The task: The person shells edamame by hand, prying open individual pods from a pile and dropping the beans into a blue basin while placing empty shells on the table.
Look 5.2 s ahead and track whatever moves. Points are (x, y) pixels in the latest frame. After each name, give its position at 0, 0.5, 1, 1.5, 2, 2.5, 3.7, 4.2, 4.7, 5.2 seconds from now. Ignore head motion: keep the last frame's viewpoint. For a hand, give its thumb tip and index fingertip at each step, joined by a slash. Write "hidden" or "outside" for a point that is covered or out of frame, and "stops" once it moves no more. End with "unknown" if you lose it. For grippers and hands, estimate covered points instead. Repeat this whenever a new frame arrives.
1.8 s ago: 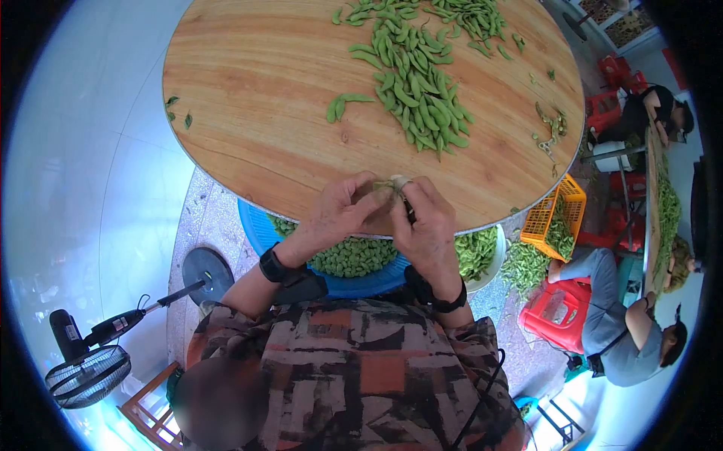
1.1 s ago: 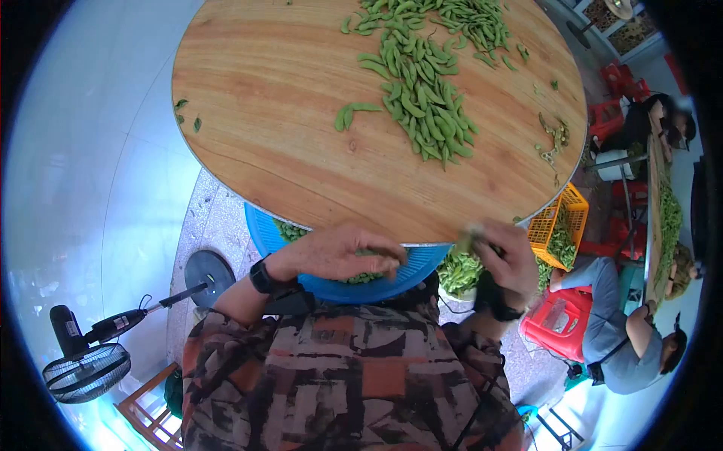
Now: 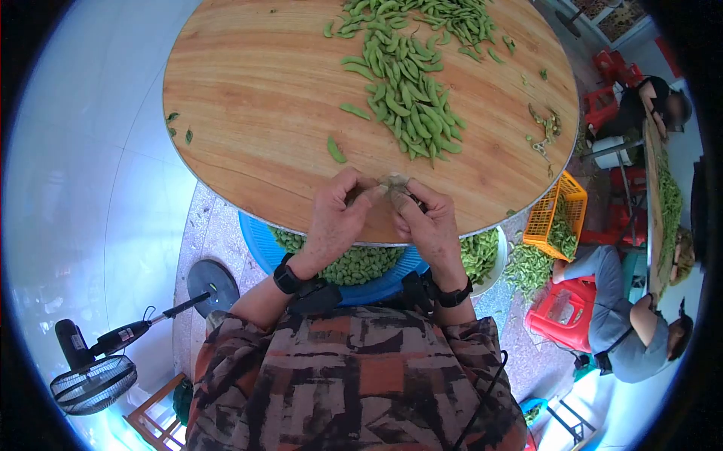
green edamame pod: (334, 150) (334, 150) (334, 150) (334, 150) (334, 150) (334, 150) (392, 202) (385, 199) (380, 196) (390, 196)
left hand: (377, 189)/(374, 192) (384, 186)/(387, 194) (383, 188)/(386, 194) (372, 201)/(372, 197) (366, 195)/(382, 188) (350, 221)/(365, 209) (387, 213)/(390, 210) (371, 191)/(386, 198) (365, 188)/(381, 189) (370, 201)/(389, 194)
right hand: (396, 195)/(384, 188) (404, 203)/(392, 191) (403, 207)/(398, 193) (401, 210)/(396, 196) (389, 206)/(389, 189) (523, 243)/(518, 230) (405, 205)/(393, 203) (400, 206)/(393, 205) (393, 201)/(391, 190) (404, 189)/(395, 188)

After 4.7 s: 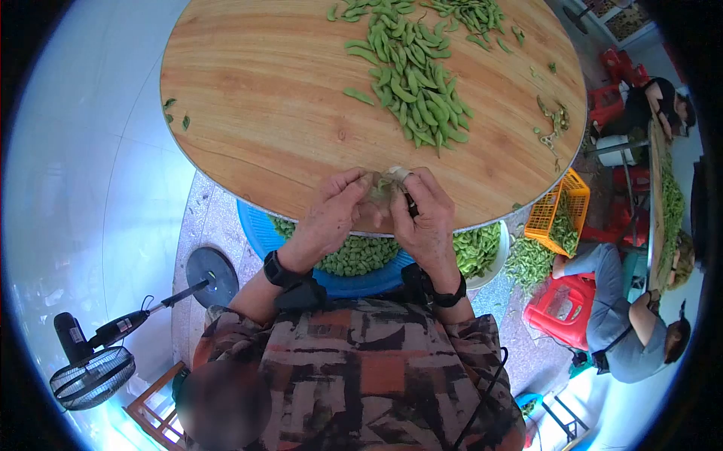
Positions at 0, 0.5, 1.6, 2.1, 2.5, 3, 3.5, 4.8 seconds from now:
long green edamame pod: (358, 96) (358, 96) (389, 135) (403, 177) (417, 215) (403, 179) (400, 175) (393, 182)
left hand: (368, 177)/(385, 178) (373, 190)/(393, 183) (376, 138)/(383, 129) (387, 178)/(385, 173) (407, 207)/(414, 215) (386, 183)/(382, 176) (380, 179)/(379, 173) (379, 199)/(383, 180)
right hand: (397, 190)/(396, 179) (409, 178)/(400, 177) (453, 187)/(445, 172) (410, 191)/(399, 183) (413, 189)/(400, 179) (409, 196)/(394, 192) (410, 192)/(399, 196) (398, 205)/(404, 202)

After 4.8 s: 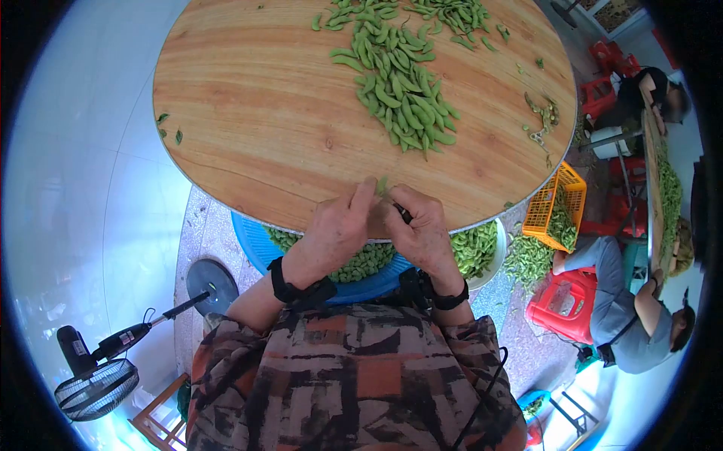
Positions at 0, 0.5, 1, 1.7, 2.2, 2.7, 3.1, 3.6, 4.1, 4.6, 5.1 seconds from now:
long green edamame pod: (381, 187) (374, 195) (378, 210) (394, 209) hidden hidden hidden hidden hidden hidden hidden
green edamame pod: hidden hidden hidden hidden hidden (357, 149) (378, 174) (375, 188) (377, 175) (375, 172) (382, 179)
left hand: (367, 205)/(371, 186) (362, 194)/(371, 186) (368, 196)/(382, 204) (366, 217)/(386, 216) (363, 101)/(378, 91) (355, 154)/(361, 140) (366, 182)/(371, 179) (362, 189)/(366, 190) (367, 185)/(368, 179) (367, 173)/(374, 177) (373, 186)/(381, 182)
right hand: (386, 210)/(391, 207) (397, 193)/(399, 178) (391, 205)/(390, 183) (416, 199)/(415, 178) (509, 211)/(507, 200) (405, 182)/(397, 168) (391, 192)/(381, 174) (393, 192)/(380, 185) (388, 191)/(383, 189) (384, 184)/(383, 168) (390, 182)/(387, 163)

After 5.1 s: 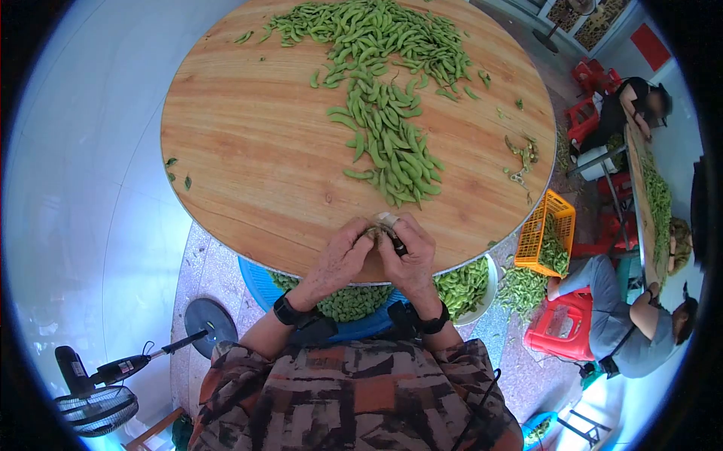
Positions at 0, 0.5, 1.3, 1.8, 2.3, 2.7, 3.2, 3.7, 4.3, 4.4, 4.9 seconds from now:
green edamame pod: (376, 230) (379, 232) (393, 244) hidden hidden hidden hidden hidden hidden hidden hidden
curved green edamame pod: (358, 175) (358, 175) (358, 175) (362, 176) (361, 198) (374, 220) (380, 239) (374, 232) (365, 221) (366, 223) (374, 228)
left hand: (369, 236)/(376, 232) (367, 233)/(381, 223) (368, 258)/(385, 252) (347, 179)/(359, 165) (349, 214)/(345, 209) (366, 236)/(360, 234) (365, 242)/(364, 241) (371, 241)/(363, 239) (361, 234)/(378, 219) (364, 234)/(380, 219) (358, 233)/(366, 225)
right hand: (384, 233)/(381, 217) (388, 229)/(387, 213) (410, 230)/(407, 214) (465, 258)/(459, 253) (379, 228)/(369, 216) (384, 230)/(376, 234) (391, 238)/(386, 241) (387, 249)/(385, 245) (374, 241)/(373, 224) (375, 238)/(374, 221) (388, 234)/(382, 237)

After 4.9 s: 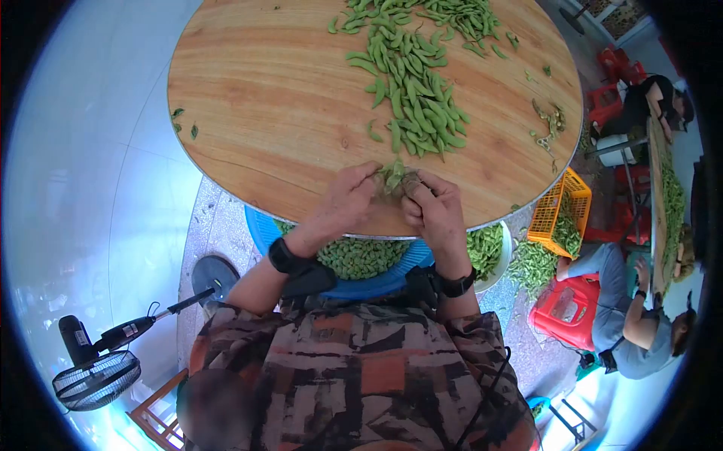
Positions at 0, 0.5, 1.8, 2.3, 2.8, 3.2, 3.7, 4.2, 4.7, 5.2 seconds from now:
curved green edamame pod: (393, 177) (414, 188) hidden hidden hidden hidden hidden hidden hidden hidden
small green edamame pod: (373, 132) (373, 132) (396, 171) (395, 183) (398, 189) (398, 197) (398, 201) (398, 185) (397, 182) (396, 192)
left hand: (376, 182)/(385, 174) (373, 194)/(395, 178) (387, 176)/(393, 163) (387, 188)/(387, 179) (393, 196)/(387, 186) (393, 197)/(387, 189) (391, 200)/(387, 189) (394, 188)/(388, 185) (393, 186)/(386, 184) (386, 186)/(389, 184)
right hand: (409, 183)/(401, 186) (432, 191)/(424, 194) (404, 180)/(402, 165) (410, 196)/(402, 183) (414, 195)/(401, 188) (414, 198)/(400, 189) (414, 203)/(401, 196) (409, 202)/(402, 184) (406, 196)/(403, 182) (403, 199)/(403, 179)

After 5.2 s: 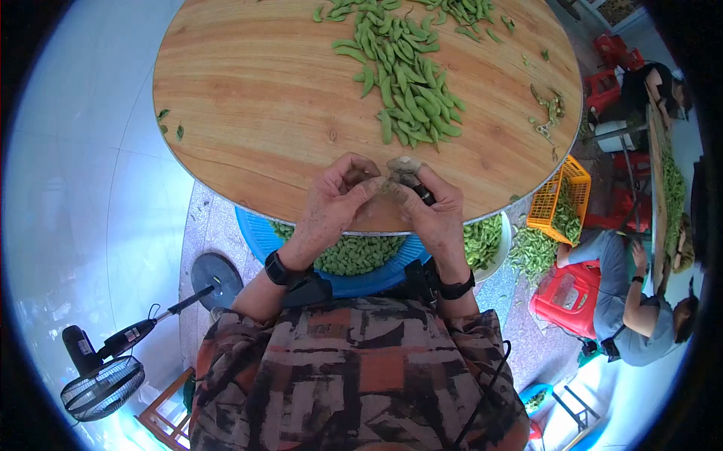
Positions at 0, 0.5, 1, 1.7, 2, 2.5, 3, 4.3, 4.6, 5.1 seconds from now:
green edamame pod: (386, 127) (386, 127) (386, 127) (386, 127) (383, 121) (401, 171) (397, 174) hidden hidden hidden
green edamame pod: hidden hidden hidden hidden hidden hidden hidden hidden (396, 131) (393, 155)
left hand: (376, 181)/(379, 179) (380, 187)/(381, 182) (383, 185)/(383, 183) (369, 162)/(367, 155) (374, 135)/(369, 121) (383, 183)/(381, 177) (390, 187)/(387, 181) (405, 139)/(417, 127) (390, 145)/(401, 130) (377, 169)/(377, 147)
right hand: (395, 194)/(394, 172) (398, 195)/(395, 168) (391, 189)/(387, 163) (498, 239)/(494, 233) (471, 195)/(466, 180) (412, 177)/(399, 172) (410, 186)/(402, 175) (497, 220)/(490, 209) (461, 195)/(451, 182) (407, 171)/(394, 164)

